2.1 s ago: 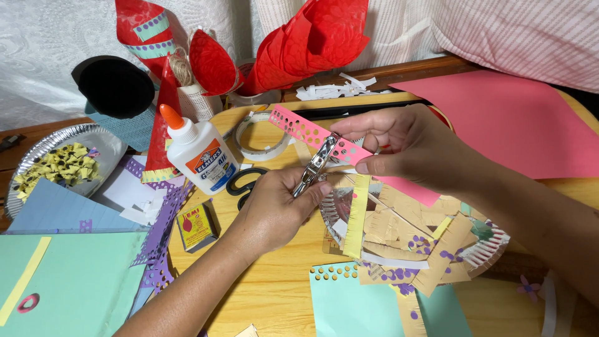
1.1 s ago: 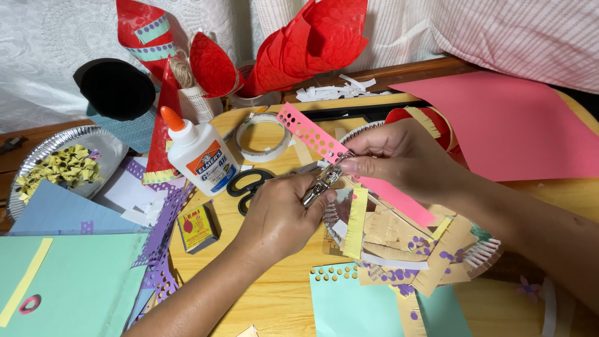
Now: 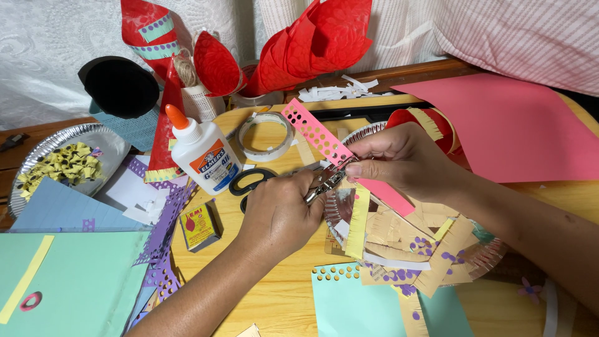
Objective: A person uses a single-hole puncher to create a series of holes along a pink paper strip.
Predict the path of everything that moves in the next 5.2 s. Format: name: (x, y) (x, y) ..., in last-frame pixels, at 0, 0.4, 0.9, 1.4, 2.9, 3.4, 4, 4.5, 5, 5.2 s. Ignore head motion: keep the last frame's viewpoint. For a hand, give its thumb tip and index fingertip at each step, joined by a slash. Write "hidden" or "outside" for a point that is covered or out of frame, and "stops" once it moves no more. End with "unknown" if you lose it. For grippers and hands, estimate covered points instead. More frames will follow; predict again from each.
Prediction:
metal single-hole puncher: (328, 180) (328, 180) (327, 179) (317, 167) (318, 165) (321, 167) (323, 171) (327, 180) stops
pink perforated paper strip: (346, 156) (346, 157) (345, 156) (347, 153) (350, 146) (352, 144) (352, 146) (352, 147) (354, 150) (356, 149)
left hand: (322, 186)/(316, 194) (320, 188)/(316, 196) (320, 189)/(318, 197) (332, 180)/(317, 201) (328, 188)/(319, 206) (331, 191)/(313, 209) (333, 191)/(334, 197) (343, 194)/(352, 187) stops
right hand: (345, 172)/(335, 157) (346, 173)/(335, 156) (343, 171)/(333, 162) (355, 168)/(351, 176) (349, 157)/(341, 110) (348, 158)/(343, 110) (349, 152)/(342, 118) (345, 149)/(347, 174) stops

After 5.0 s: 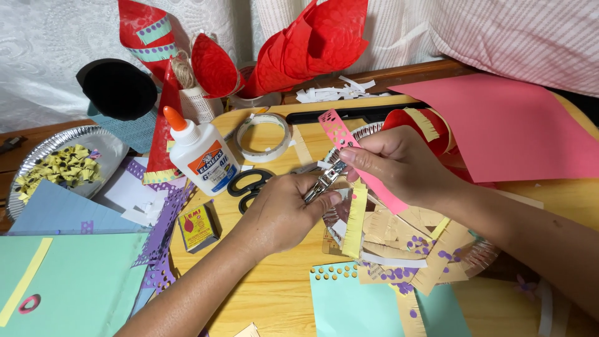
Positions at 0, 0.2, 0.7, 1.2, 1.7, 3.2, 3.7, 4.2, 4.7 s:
pink perforated paper strip: (352, 150) (354, 149) (351, 147) (357, 155) (355, 157) (352, 160) (352, 162) (353, 166) (357, 169)
left hand: (341, 193)/(350, 189) (343, 193)/(352, 189) (343, 191)/(352, 191) (333, 199)/(337, 204) (327, 199)/(319, 214) (333, 199)/(346, 183) (333, 198)/(343, 190) (337, 198)/(348, 195) (344, 199)/(345, 200)
right hand: (345, 150)/(347, 174) (343, 149)/(346, 174) (345, 150)/(348, 173) (351, 174)/(326, 122) (351, 174)/(328, 143) (350, 165)/(330, 139) (353, 156)/(332, 127) (342, 156)/(342, 174) (346, 152)/(353, 176)

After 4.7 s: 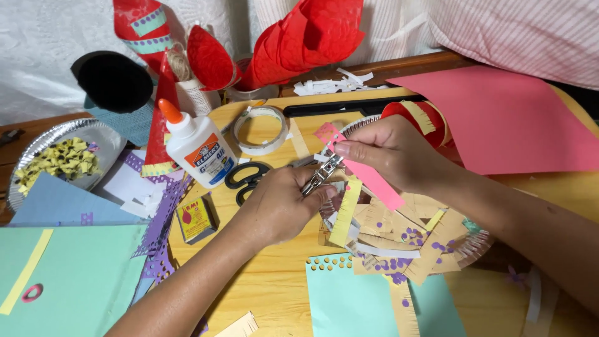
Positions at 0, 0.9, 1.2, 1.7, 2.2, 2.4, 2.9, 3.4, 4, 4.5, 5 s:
metal single-hole puncher: (323, 173) (324, 154) (319, 172) (312, 162) (309, 157) (311, 160) (319, 161) stops
pink perforated paper strip: (354, 163) (356, 144) (341, 148) (343, 148) (345, 139) (345, 135) (335, 125) (320, 115) (328, 123) stops
left hand: (340, 192)/(342, 193) (340, 171)/(327, 181) (332, 174)/(339, 167) (333, 172)/(330, 184) (322, 187)/(320, 187) (318, 191)/(320, 177) (318, 172)/(306, 161) (317, 164)/(308, 154) (316, 166)/(303, 162) (319, 171)/(305, 166) (320, 169)/(303, 170)
right hand: (342, 146)/(350, 170) (342, 132)/(350, 156) (340, 137)/(360, 152) (344, 151)/(362, 170) (344, 150)/(365, 154) (341, 149)/(361, 149) (348, 153)/(364, 148) (351, 153)/(364, 149) (345, 155)/(357, 150) (347, 156)/(360, 153) (348, 157)/(362, 155)

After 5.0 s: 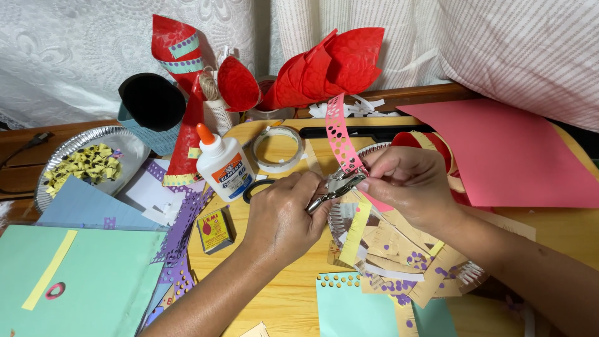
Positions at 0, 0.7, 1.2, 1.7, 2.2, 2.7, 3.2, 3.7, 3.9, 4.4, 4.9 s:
metal single-hole puncher: (338, 187) (334, 191) (338, 199) (339, 199) (338, 199) (336, 191) (333, 187) (335, 189) (335, 190) (335, 190) (335, 195)
pink perforated paper strip: (346, 155) (352, 166) (359, 183) (360, 186) (361, 188) (357, 181) (348, 163) (350, 163) (350, 164) (351, 164) (358, 178)
left hand: (334, 195)/(319, 194) (333, 202)/(319, 200) (345, 206)/(330, 209) (344, 207)/(327, 214) (341, 206)/(329, 213) (341, 200)/(325, 212) (326, 198)/(316, 194) (328, 197)/(318, 194) (329, 198)/(317, 195) (330, 199)/(317, 200) (338, 205)/(326, 205)
right hand: (361, 185)/(373, 184) (357, 171)/(365, 198) (360, 174)/(364, 199) (361, 176)/(363, 199) (362, 175)/(366, 197) (350, 180)/(358, 190) (354, 179)/(364, 185) (357, 181)/(368, 187) (360, 182)/(372, 189) (358, 182)/(369, 188) (354, 173)/(354, 193)

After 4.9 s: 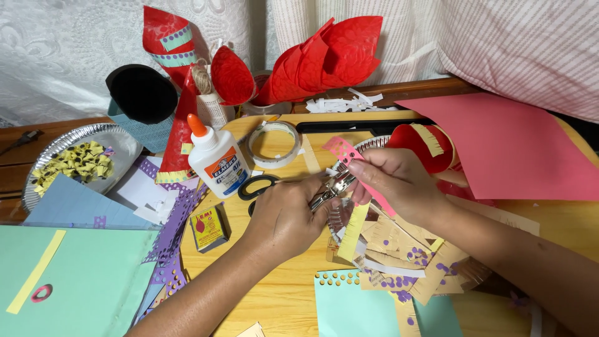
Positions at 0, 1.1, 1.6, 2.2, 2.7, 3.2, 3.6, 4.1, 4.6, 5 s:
metal single-hole puncher: (333, 188) (333, 190) (333, 190) (333, 189) (329, 179) (321, 173) (326, 179) (328, 180) stops
left hand: (336, 198)/(324, 199) (336, 200)/(322, 213) (336, 201)/(321, 215) (336, 201)/(322, 214) (340, 192)/(327, 205) (332, 200)/(328, 208) (333, 203)/(330, 210) (334, 202)/(328, 214) (339, 196)/(326, 210) (339, 196)/(323, 214)
right hand: (352, 165)/(353, 186) (357, 160)/(366, 188) (352, 162)/(360, 192) (352, 161)/(360, 192) (344, 171)/(351, 190) (354, 169)/(359, 174) (354, 169)/(361, 168) (351, 169)/(361, 166) (355, 168)/(365, 166) (354, 158)/(351, 173)

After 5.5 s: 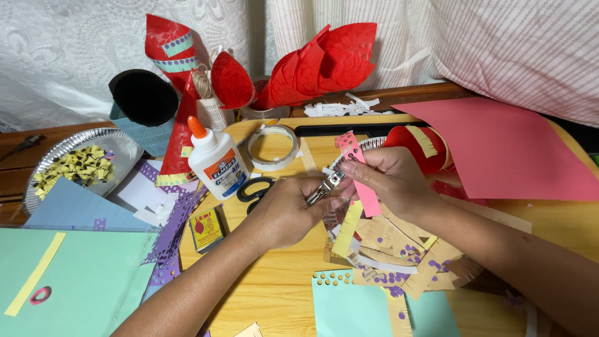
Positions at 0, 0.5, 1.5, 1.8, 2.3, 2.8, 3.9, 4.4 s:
pink perforated paper strip: (358, 172) (359, 172) (353, 166) (354, 168) (351, 168) (352, 157) (352, 169) (351, 168)
left hand: (345, 197)/(326, 215) (345, 196)/(334, 204) (350, 192)/(332, 210) (348, 193)/(332, 211) (342, 191)/(327, 211) (335, 195)/(322, 213) (342, 201)/(334, 213) (338, 202)/(331, 214)
right hand: (345, 163)/(344, 181) (351, 163)/(365, 181) (342, 156)/(339, 172) (347, 157)/(345, 171) (352, 158)/(345, 173) (351, 178)/(343, 130) (355, 175)/(338, 140) (357, 175)/(339, 143)

